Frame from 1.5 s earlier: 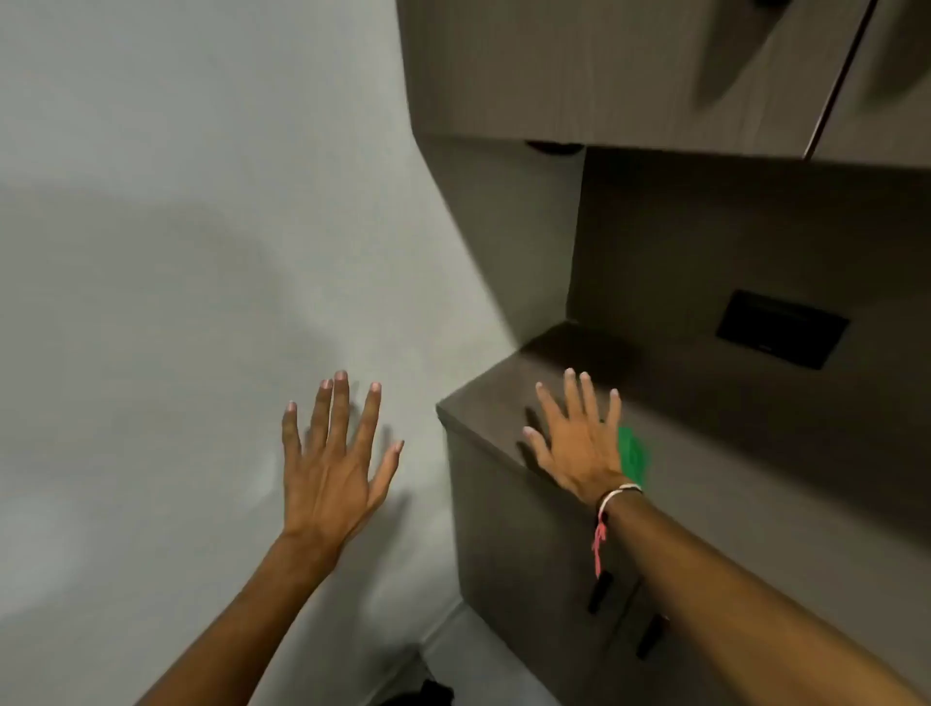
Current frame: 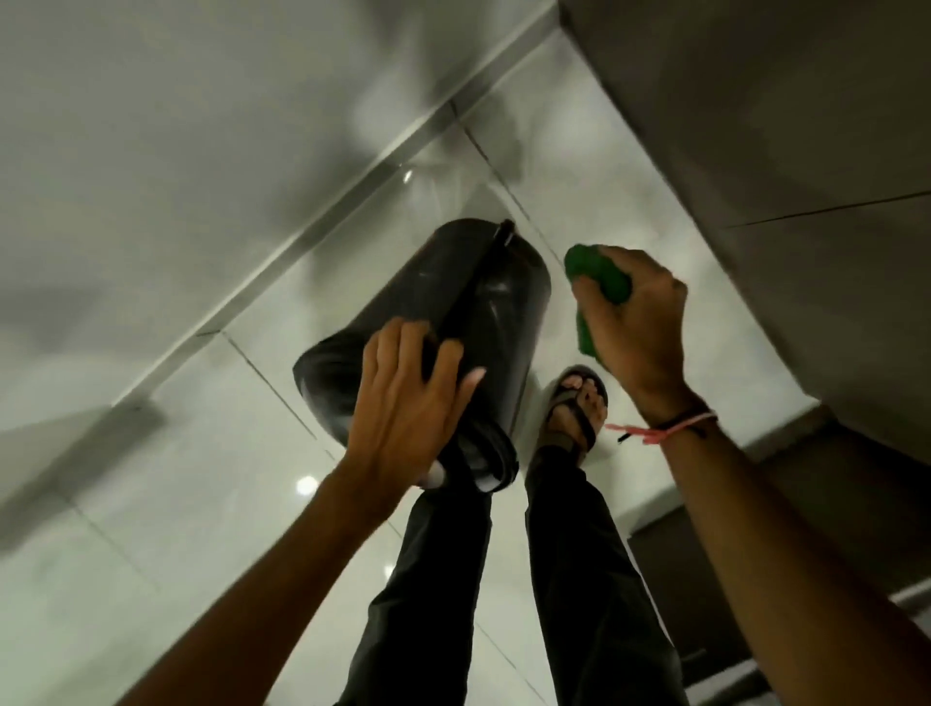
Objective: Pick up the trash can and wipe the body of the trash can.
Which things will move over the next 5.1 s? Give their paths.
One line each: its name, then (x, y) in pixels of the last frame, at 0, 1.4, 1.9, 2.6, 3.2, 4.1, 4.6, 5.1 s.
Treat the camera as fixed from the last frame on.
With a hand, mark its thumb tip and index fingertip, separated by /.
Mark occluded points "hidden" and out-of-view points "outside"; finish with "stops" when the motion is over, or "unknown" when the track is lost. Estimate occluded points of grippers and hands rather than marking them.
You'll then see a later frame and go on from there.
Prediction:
green cloth: (594, 284) (435, 361) (435, 373) (450, 336) (483, 307) (479, 291) (508, 307) (495, 343)
black trash can with lid: (436, 349) (436, 414) (436, 412) (425, 405) (429, 399) (437, 382) (428, 379) (420, 376)
left hand: (466, 368)/(437, 357) (399, 470)/(363, 412) (400, 455)/(370, 397) (349, 415)/(313, 365) (384, 383)/(344, 333) (343, 363)/(343, 316) unknown
right hand: (578, 271)/(574, 258) (407, 354)/(427, 351) (414, 380)/(412, 370) (430, 327)/(431, 294) (471, 288)/(470, 283) (475, 291)/(457, 260) (501, 284)/(505, 271) (486, 354)/(463, 320)

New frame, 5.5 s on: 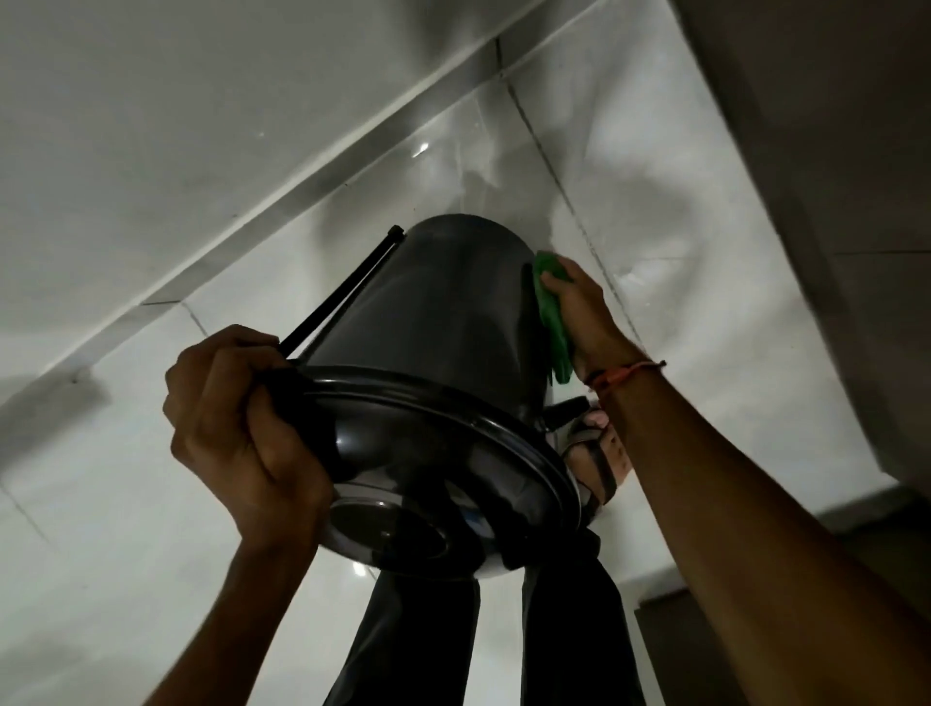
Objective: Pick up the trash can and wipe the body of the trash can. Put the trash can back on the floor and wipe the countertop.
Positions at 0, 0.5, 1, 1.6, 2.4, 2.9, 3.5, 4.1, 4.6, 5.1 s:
green cloth: (553, 313) (565, 333) (489, 462) (473, 440) (591, 440) (497, 499) (418, 448) (639, 379) outside hidden
black trash can with lid: (433, 393) (446, 415) (430, 438) (443, 493) (453, 498) (457, 510) (458, 513) (467, 503) (478, 357) hidden
left hand: (255, 393)/(293, 371) (309, 392)/(338, 387) (267, 422)/(229, 361) (388, 516)/(332, 418) (418, 565)/(377, 453) (396, 591)/(342, 481) (408, 592)/(371, 494) (491, 550)/(439, 455) (520, 143)/(431, 151) unknown
right hand: (539, 283)/(532, 261) (547, 311)/(543, 287) (468, 458)/(445, 408) (454, 445)/(440, 397) (569, 436)/(581, 399) (484, 514)/(480, 451) (397, 459)/(395, 412) (635, 361)/(636, 356) outside unknown

